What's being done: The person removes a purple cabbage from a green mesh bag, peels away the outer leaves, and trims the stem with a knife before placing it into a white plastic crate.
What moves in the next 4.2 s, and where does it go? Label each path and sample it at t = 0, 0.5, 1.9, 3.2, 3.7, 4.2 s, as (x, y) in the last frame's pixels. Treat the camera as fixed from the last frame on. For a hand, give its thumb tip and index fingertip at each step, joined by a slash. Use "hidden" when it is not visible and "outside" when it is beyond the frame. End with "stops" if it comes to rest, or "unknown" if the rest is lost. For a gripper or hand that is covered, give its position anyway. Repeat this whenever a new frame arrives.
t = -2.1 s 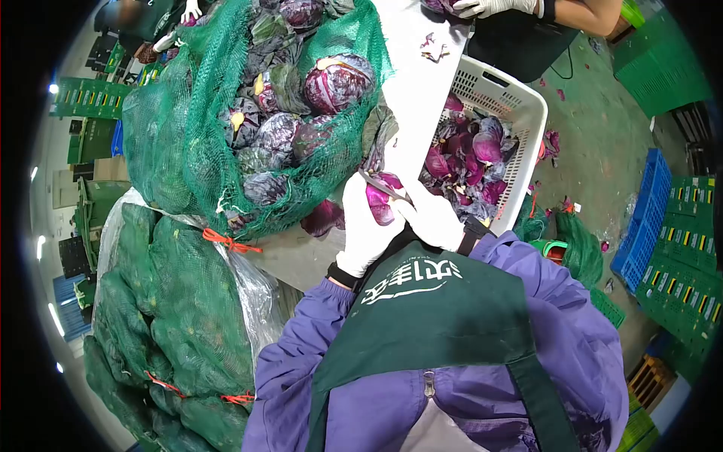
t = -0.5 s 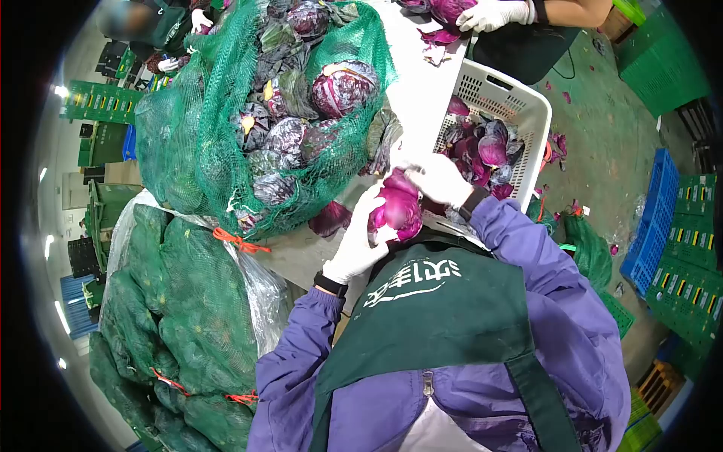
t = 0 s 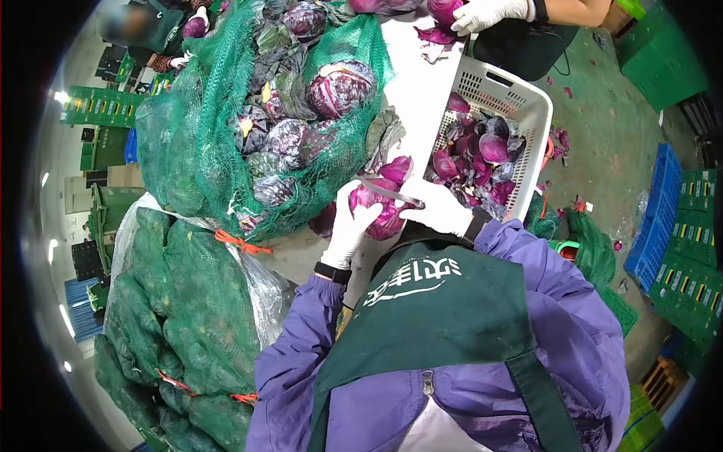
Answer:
small purple cabbage: (376, 210) (375, 214) (361, 218) (406, 172) (401, 185) (397, 191)
curved knife: (393, 194) hidden (464, 157) (405, 152) (402, 158) (399, 164)
left hand: (378, 209)/(360, 183) (349, 201)/(358, 190) (323, 210)/(355, 201) (426, 192)/(392, 151) (416, 212)/(377, 167) (404, 223)/(382, 156)
right hand: (403, 216)/(402, 199) (434, 183)/(431, 166) (470, 187)/(466, 170) (423, 183)/(413, 165) (468, 160)/(474, 154) (407, 188)/(404, 157)

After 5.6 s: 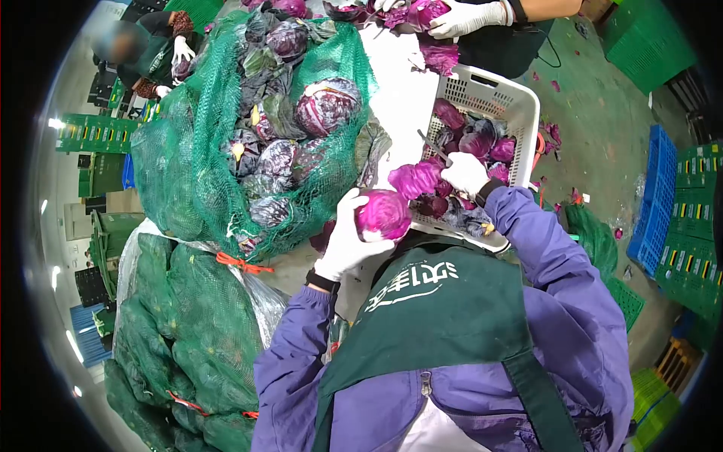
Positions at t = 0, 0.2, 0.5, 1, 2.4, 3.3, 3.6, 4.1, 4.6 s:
small purple cabbage: (382, 216) (365, 219) (363, 216) (359, 220) (368, 223) (322, 9) outside hidden hidden
large purple cabbage: (329, 108) (329, 108) (329, 108) (329, 108) (329, 108) (318, 95) (320, 101) (365, 163) (385, 214)
curved knife: (436, 150) (430, 167) (378, 204) (442, 171) (438, 170) (339, 51) (360, 72) (415, 137) (416, 201)
left hand: (389, 242)/(363, 197) (367, 215)/(344, 196) (358, 202)/(345, 194) (350, 206)/(343, 197) (344, 202)/(374, 197) (338, 86)/(289, 92) (332, 97)/(290, 96) (389, 197)/(328, 139) (407, 235)/(364, 196)
right hand: (442, 171)/(448, 168) (429, 185)/(428, 173) (392, 223)/(388, 204) (437, 193)/(435, 176) (432, 182)/(427, 162) (340, 10)/(335, 27) (329, 71)/(349, 82) (412, 153)/(407, 183) (431, 221)/(429, 212)

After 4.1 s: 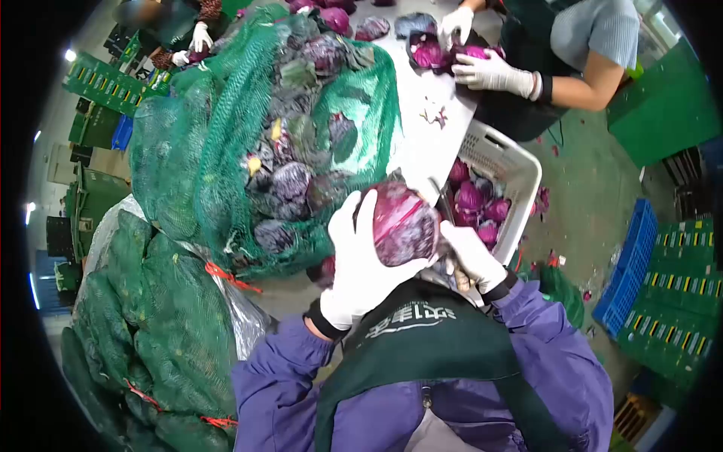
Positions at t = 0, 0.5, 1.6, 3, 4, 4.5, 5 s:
large purple cabbage: (398, 225) (395, 267) (387, 259) (363, 254) (380, 263) (347, 275) (367, 271)
curved knife: (444, 206) (425, 259) (433, 217) (392, 253) (410, 221) (441, 218) (368, 253)
left hand: (414, 261)/(371, 196) (412, 290)/(380, 247) (388, 267)/(368, 238) (377, 268)/(346, 240) (391, 277)/(367, 249) (349, 289)/(318, 272) (373, 267)/(346, 246)
right hand: (439, 222)/(426, 246) (435, 280)/(434, 272) (425, 238)/(428, 242) (383, 261)/(390, 232) (407, 236)/(412, 230) (435, 231)/(439, 216) (379, 274)/(380, 260)

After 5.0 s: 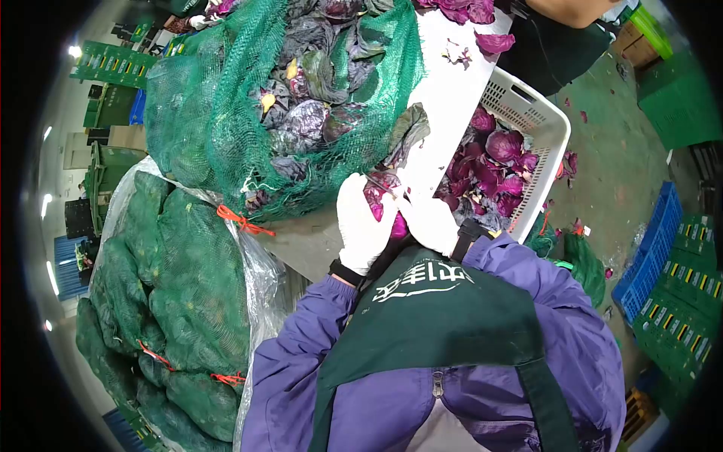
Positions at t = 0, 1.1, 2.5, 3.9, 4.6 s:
large purple cabbage: (384, 207) (397, 206) (391, 201) (421, 190) (435, 179)
curved knife: (386, 189) (443, 186) (440, 204) (434, 169) (447, 154)
left hand: (390, 202)/(362, 179) (406, 226)/(366, 183) (371, 187)/(361, 175) (437, 218)/(404, 165) (456, 199)/(430, 146)
right hand: (398, 211)/(399, 198) (432, 193)/(442, 170) (445, 213)/(440, 206) (441, 197)/(446, 170) (454, 185)/(448, 171)

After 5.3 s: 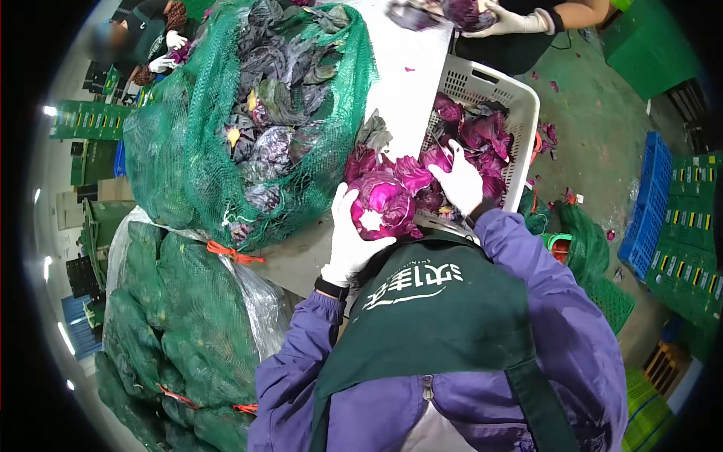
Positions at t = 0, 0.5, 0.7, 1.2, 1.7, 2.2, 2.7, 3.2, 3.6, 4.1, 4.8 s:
large purple cabbage: (380, 207) (385, 209) (385, 211) (369, 207) (376, 205) (367, 222) (355, 223) (328, 235) (273, 265) (281, 257) (375, 82)
curved knife: (443, 147) (376, 171) (400, 148) (389, 174) (476, 160) (367, 189) (381, 198) (475, 164) hidden hidden (412, 138)
gray-purple outer cabbage leaf: (354, 275) (354, 275) (354, 275) (354, 275) (354, 275) (354, 275) (354, 275) (354, 275) (354, 275) (429, 162) (489, 122)
left hand: (393, 241)/(354, 190) (394, 242)/(363, 184) (393, 245)/(366, 188) (384, 240)/(343, 179) (381, 238)/(346, 182) (370, 223)/(336, 203) (358, 220)/(320, 209) (314, 230)/(314, 218) (286, 265)/(276, 234) (305, 265)/(287, 241) (309, 148)/(285, 123)
right hand: (430, 169)/(450, 144) (398, 178)/(398, 168) (414, 148)/(415, 143) (410, 210)/(402, 191) (469, 189)/(467, 177) (389, 201)/(393, 202) (383, 228)/(394, 210) (467, 177)/(472, 169) (375, 249)/(360, 242) (444, 181)/(434, 157) (416, 84)/(385, 93)

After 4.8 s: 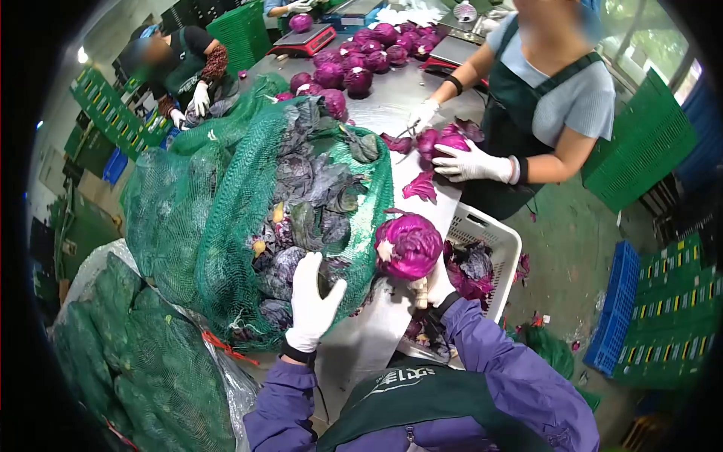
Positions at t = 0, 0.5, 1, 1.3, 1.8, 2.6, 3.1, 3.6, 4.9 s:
large purple cabbage: (409, 245) (358, 144) (358, 106) hidden hidden hidden hidden hidden hidden
dark purple cabbage: (331, 275) (342, 287) (342, 302) (362, 332) (388, 351) (388, 350) (381, 339) (380, 345) (373, 345)
curved knife: (420, 288) (377, 190) (359, 263) (410, 314) (414, 344) (401, 324) (388, 310) (421, 307) (382, 318)
left hand: (340, 289)/(322, 260) (370, 331)/(364, 319) (318, 313)/(326, 295) (366, 345)/(336, 317) (406, 370)/(370, 335) (398, 366)/(368, 339) (384, 343)/(369, 320) (386, 358)/(360, 335) (381, 347)/(356, 326)
right hand: (433, 242)/(404, 244) (389, 150)/(371, 160) (356, 286)/(352, 279) (400, 327)/(389, 323) (424, 359)/(421, 347) (412, 344)/(408, 333) (392, 319)/(395, 308) (424, 311)/(426, 298) (388, 337)/(392, 322)

